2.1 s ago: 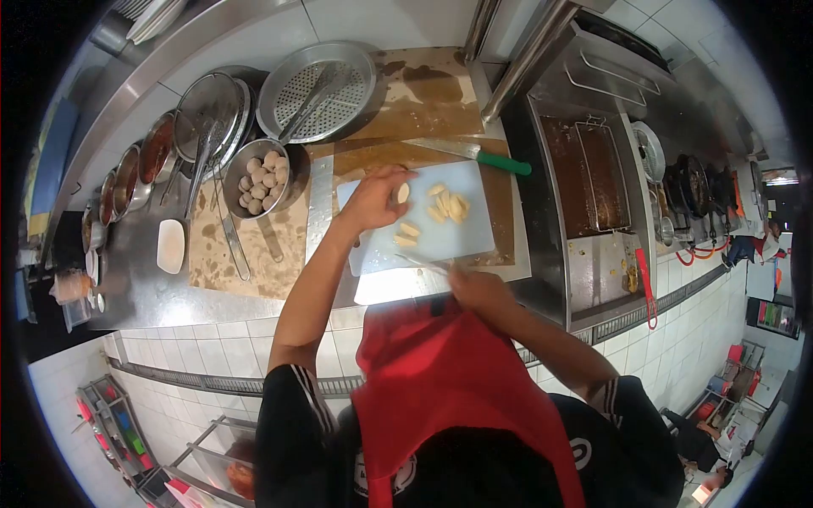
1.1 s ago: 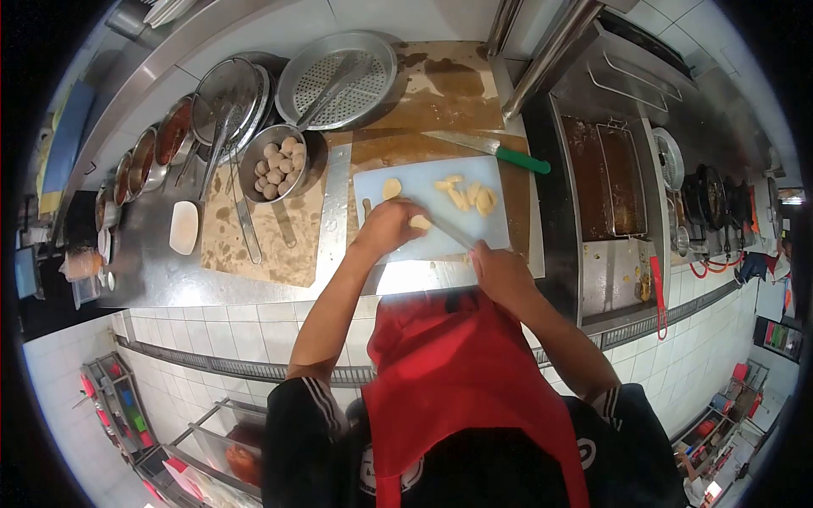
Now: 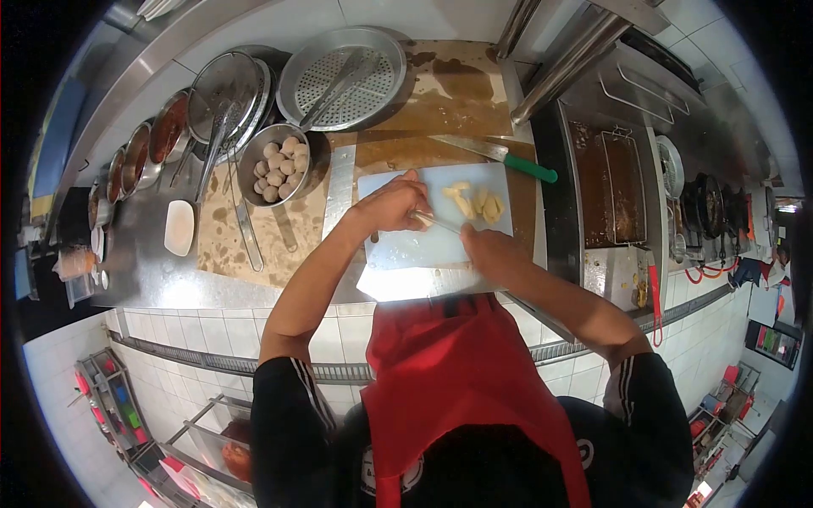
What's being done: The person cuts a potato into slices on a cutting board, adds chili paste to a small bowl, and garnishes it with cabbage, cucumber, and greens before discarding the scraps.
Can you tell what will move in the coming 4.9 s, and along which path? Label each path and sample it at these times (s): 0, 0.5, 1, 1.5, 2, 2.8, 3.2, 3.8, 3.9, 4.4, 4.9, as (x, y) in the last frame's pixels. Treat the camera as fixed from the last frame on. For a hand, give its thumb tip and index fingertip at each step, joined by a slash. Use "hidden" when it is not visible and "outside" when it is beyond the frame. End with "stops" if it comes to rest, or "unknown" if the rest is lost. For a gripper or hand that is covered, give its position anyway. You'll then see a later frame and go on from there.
pink-handled knife: (450, 226) (444, 223) (449, 230) (467, 247) (456, 224) (450, 232) (445, 233) (439, 233) (449, 237) (436, 256) (446, 247)
peeled potato piece: (396, 192) (396, 192) (396, 192) (396, 192) (399, 192) (416, 224) (416, 225) (417, 223) (418, 223) (385, 214) (401, 223)
peeled potato piece: (423, 218) (424, 217) (430, 220) (420, 225) (428, 199) (425, 198) (425, 198) hidden hidden hidden hidden
left hand: (419, 232)/(431, 214) (421, 232)/(432, 214) (432, 233)/(436, 221) (397, 217)/(393, 170) (397, 208)/(398, 187) (408, 230)/(424, 178) (406, 229)/(426, 184) (422, 242)/(427, 223) (421, 235)/(421, 223) (386, 226)/(384, 204) (399, 240)/(399, 216)
right hand: (474, 245)/(477, 240) (468, 239)/(469, 233) (469, 245)/(471, 241) (482, 266)/(490, 266) (464, 246)/(471, 249) (466, 247)/(477, 245) (465, 254)/(470, 252) (455, 251)/(462, 250) (460, 257)/(468, 254) (452, 278)/(464, 275) (461, 261)/(473, 261)

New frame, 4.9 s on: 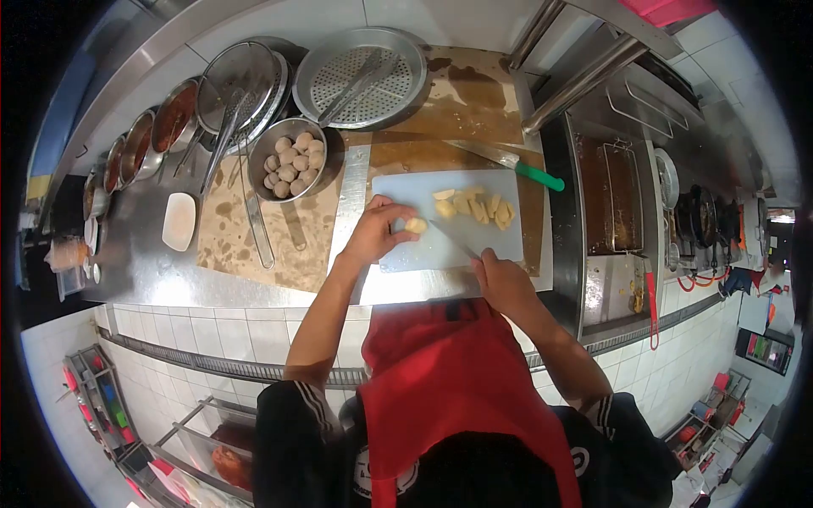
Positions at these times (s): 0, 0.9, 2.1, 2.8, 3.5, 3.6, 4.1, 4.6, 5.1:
pink-handled knife: (461, 249) (442, 237) (490, 258) (565, 253) (610, 242) (615, 244) (610, 297) (560, 291) (437, 225)
white plastic cutting board: (447, 220) (447, 220) (448, 218) (446, 225) (590, 213) (593, 215) (589, 225) (491, 220) (439, 232)
peeled potato piece: (415, 225) (415, 224) (411, 216) (411, 227) (589, 208) hidden hidden hidden hidden
pile of potato slices: (475, 207) (475, 207) (475, 207) (473, 210) (602, 202) (601, 203) (609, 207) hidden hidden
left hand: (415, 241)/(415, 218) (412, 239)/(419, 216) (385, 219)/(373, 205) (386, 240)/(385, 227) (567, 208)/(570, 199) (572, 209)/(575, 200) (566, 217)/(566, 205) (431, 216)/(432, 203) (399, 256)/(364, 217)
right hand: (476, 264)/(487, 263) (458, 249)/(468, 248) (499, 282)/(510, 281) (554, 286)/(559, 277) (595, 263)/(590, 257) (601, 259)/(596, 254) (588, 321)/(581, 317) (532, 329)/(547, 307) (454, 265)/(463, 239)

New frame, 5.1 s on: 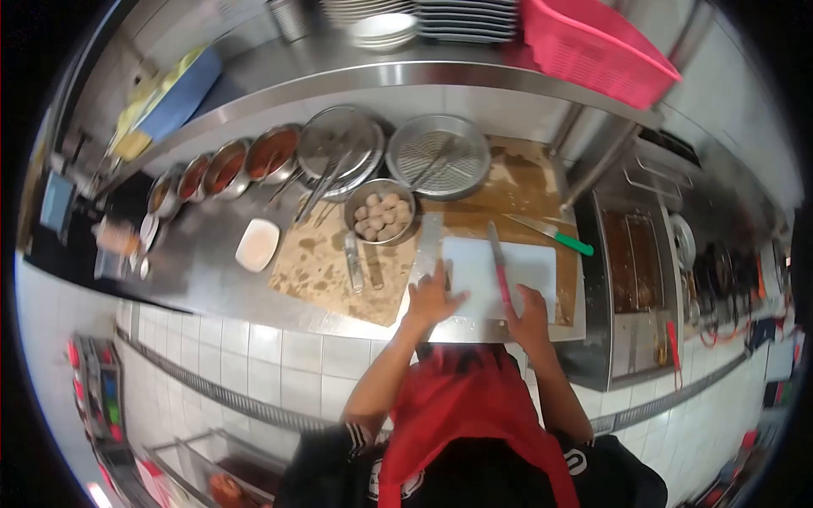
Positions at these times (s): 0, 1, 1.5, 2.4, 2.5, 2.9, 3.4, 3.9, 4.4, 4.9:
white plastic cutting board: (499, 279) (470, 277) stops
shallow brown stone bowl: hidden hidden hidden hidden hidden hidden (181, 300) (155, 356) (140, 287) (172, 256)
left hand: (466, 297)/(438, 265) (404, 474)/(409, 480) (355, 471)/(364, 472) (219, 405)/(225, 407) (208, 385)/(214, 387) (181, 308)/(185, 308) (181, 304)/(182, 304) (151, 364)/(157, 363) (130, 294)/(138, 286) (157, 259)/(168, 247)
right hand: (509, 307)/(517, 285) (365, 383)/(362, 369) (276, 428)/(271, 411) (157, 316)/(152, 302) (159, 312)/(155, 299) (166, 303)/(162, 294) (164, 304)/(163, 296) (153, 304)/(153, 295) (178, 245)/(177, 239) (200, 218)/(204, 215)

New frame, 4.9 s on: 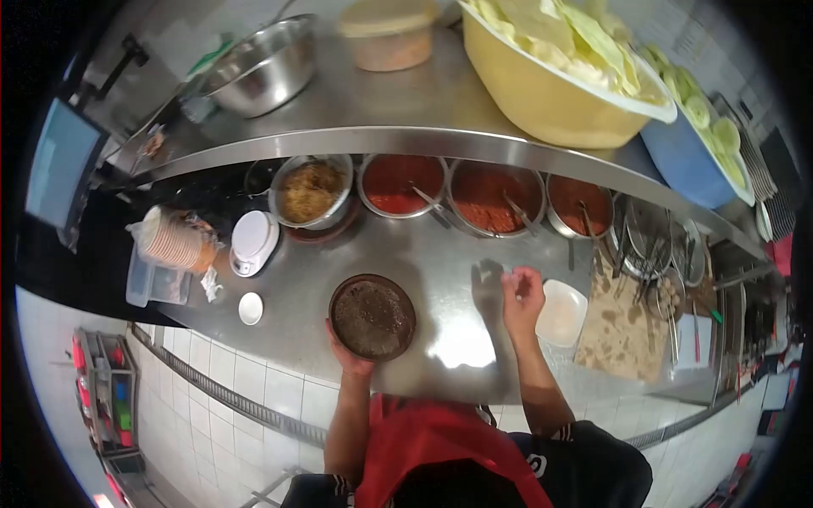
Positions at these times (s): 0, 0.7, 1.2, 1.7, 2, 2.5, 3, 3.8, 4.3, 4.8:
shallow brown stone bowl: (372, 317) (407, 285) (440, 244) (463, 211) (455, 211) (445, 222) (455, 219) (404, 286) (405, 316) (399, 318)
metal spoon: (518, 211) (527, 204) (534, 200) (492, 224) (490, 229) (543, 198) (532, 198) (490, 227) (514, 209) (437, 323)
left hand: (326, 319)/(353, 297) (346, 284)/(385, 263) (373, 241)/(418, 220) (397, 207)/(442, 186) (390, 208)/(430, 184) (384, 221)/(421, 201) (394, 214)/(433, 194) (354, 280)/(388, 265) (367, 314)/(380, 311) (292, 375)/(301, 369)
right hand: (505, 275)/(515, 272) (537, 186)/(533, 190) (553, 200)/(549, 198) (538, 264)/(524, 254) (533, 258)/(528, 247) (545, 205)/(541, 207) (575, 221)/(567, 216) (511, 228)/(521, 215) (542, 218)/(540, 215) (447, 323)/(449, 321)

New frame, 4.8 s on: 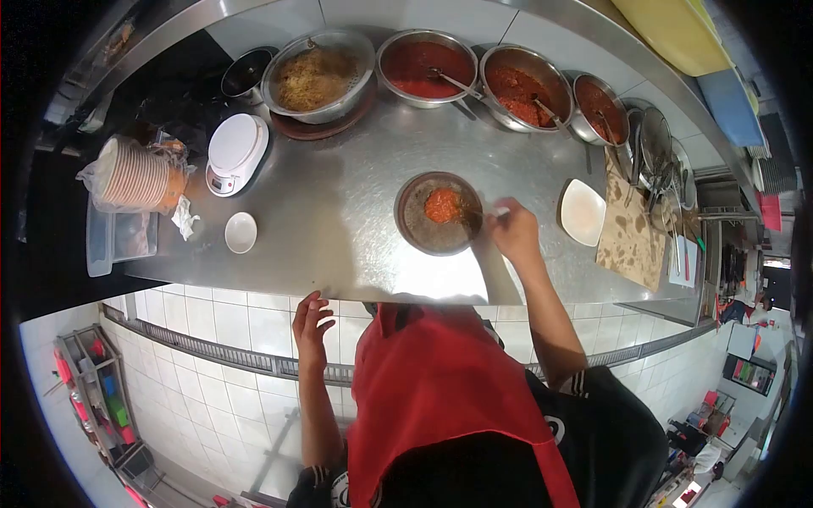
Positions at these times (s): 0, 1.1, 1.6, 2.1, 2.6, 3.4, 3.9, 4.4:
metal spoon: (488, 213) (453, 222) (449, 214) (468, 207) (460, 213) (473, 206) (469, 208) (462, 234)
left hand: (313, 302)/(319, 292) (338, 363)/(336, 364) (350, 365)/(349, 367) (348, 370)/(348, 372) (351, 375)/(351, 377) (348, 376)/(347, 378) (343, 376)/(348, 380) (332, 364)/(336, 364)
right hand: (496, 214)/(497, 213) (480, 203)/(475, 202) (459, 215)/(463, 216) (494, 200)/(491, 199) (479, 222)/(477, 218) (501, 203)/(501, 198) (497, 214)/(501, 209) (483, 232)/(486, 229)

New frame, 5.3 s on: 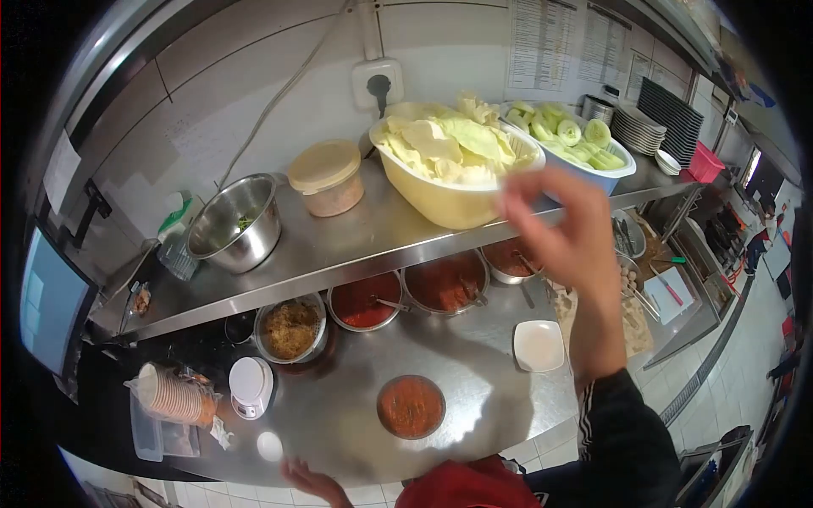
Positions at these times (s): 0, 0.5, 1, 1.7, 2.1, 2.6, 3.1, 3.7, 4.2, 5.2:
large cabbage leaf: (478, 138) (477, 88) (431, 266) (510, 148) (519, 87) hidden hidden hidden hidden hidden
small cabbage leaf: hidden hidden hidden hidden hidden (504, 124) (388, 387) (397, 390) (400, 392) (411, 396)
cucumber slice: hidden hidden hidden hidden hidden hidden hidden hidden (595, 135) (562, 84)
left hand: (291, 465)/(283, 457) (315, 435)/(316, 424) (350, 410)/(355, 401) (350, 415)/(353, 408) (344, 410)/(349, 403) (355, 402)/(362, 394) (366, 400)/(377, 377) (394, 391)/(382, 369) (414, 394)/(397, 371) (402, 416)/(386, 394)
right hand: (501, 208)/(509, 182) (495, 68)/(494, 74) (469, 211)/(452, 223) (510, 131)/(519, 130) (544, 62)/(541, 58) (511, 99)/(494, 104) (392, 379)/(384, 370) (485, 338)/(485, 326) (597, 123)/(596, 106) (573, 93)/(572, 88)

